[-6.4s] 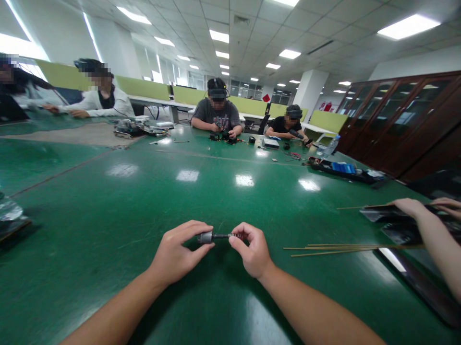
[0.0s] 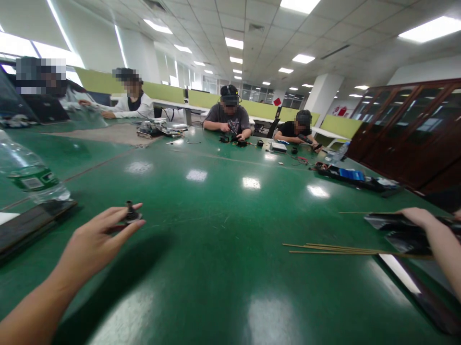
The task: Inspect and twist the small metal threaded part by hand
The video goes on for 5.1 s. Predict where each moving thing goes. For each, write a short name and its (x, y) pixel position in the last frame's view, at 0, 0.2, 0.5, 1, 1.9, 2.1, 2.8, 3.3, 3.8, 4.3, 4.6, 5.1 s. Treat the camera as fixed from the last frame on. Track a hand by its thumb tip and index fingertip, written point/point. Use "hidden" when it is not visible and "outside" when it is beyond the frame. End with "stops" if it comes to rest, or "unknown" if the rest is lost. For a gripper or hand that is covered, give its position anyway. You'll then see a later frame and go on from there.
black shaft part with grey metal collar: (131, 215) (208, 216) (220, 232) (222, 233) (223, 236) (222, 236) (222, 236) (221, 236) (220, 235) (219, 234) stops
left hand: (155, 223)/(155, 207) (210, 225)/(208, 208) (224, 238)/(230, 224) (224, 239)/(227, 228) (224, 241)/(228, 230) (223, 240)/(228, 230) (222, 240)/(227, 230) (222, 240)/(227, 230) (220, 239)/(225, 229) (220, 238)/(224, 227) stops

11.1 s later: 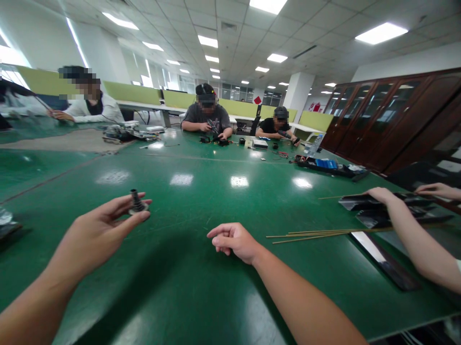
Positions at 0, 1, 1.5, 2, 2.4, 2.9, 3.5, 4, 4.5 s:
black shaft part with grey metal collar: (138, 204) (196, 241) (197, 242) (197, 245) (198, 246) (197, 246) (197, 244) (194, 243) (194, 241)
small metal coil spring: (136, 200) (203, 240) (210, 241) (211, 244) (211, 245) (211, 244) (211, 244) (209, 243) (210, 240)
left hand: (147, 212)/(140, 197) (199, 249)/(201, 235) (198, 248)/(200, 237) (197, 251)/(199, 240) (197, 251)/(199, 239) (196, 251)/(197, 239) (196, 251)/(196, 239) (195, 249)/(195, 237) (194, 247)/(194, 236)
right hand: (212, 243)/(208, 238) (208, 248)/(206, 233) (205, 246)/(202, 242) (205, 249)/(204, 246) (206, 250)/(205, 246) (207, 250)/(205, 246) (207, 250)/(206, 247) (208, 247)/(206, 245) (207, 246)/(208, 243)

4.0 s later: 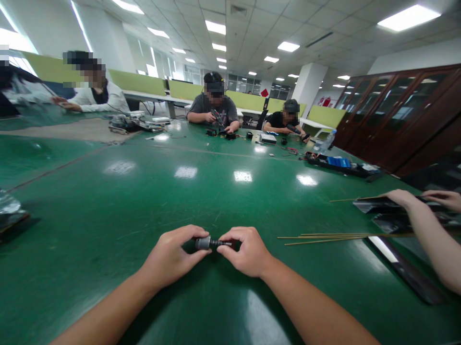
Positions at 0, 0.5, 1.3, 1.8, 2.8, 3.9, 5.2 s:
black shaft part with grey metal collar: (206, 242) (205, 241) (203, 239) (203, 238) (202, 236) (201, 234) hidden
small metal coil spring: (222, 243) (222, 241) (224, 239) (226, 237) (229, 237) (230, 235) (232, 233)
left hand: (207, 249)/(207, 236) (206, 247)/(206, 235) (204, 245)/(202, 232) (202, 244)/(202, 231) (201, 243)/(199, 228) (200, 241)/(199, 227) unknown
right hand: (220, 248)/(218, 245) (220, 247)/(220, 243) (222, 244)/(222, 241) (224, 242)/(223, 240) (224, 241)/(225, 238) (225, 240)/(225, 238) (229, 237)/(230, 240)

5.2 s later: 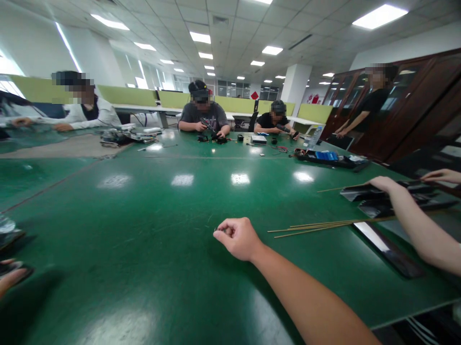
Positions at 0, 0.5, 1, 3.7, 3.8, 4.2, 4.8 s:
black shaft part with grey metal collar: hidden hidden hidden hidden (139, 217) (199, 228) (203, 239)
small metal coil spring: (218, 230) (217, 231) (205, 247) hidden hidden hidden hidden
right hand: (215, 234)/(217, 237) (214, 234)/(217, 235) (208, 247)/(203, 251) (205, 256)/(202, 252) (208, 245)/(204, 241) (217, 232)/(217, 215) (209, 246)/(209, 237)

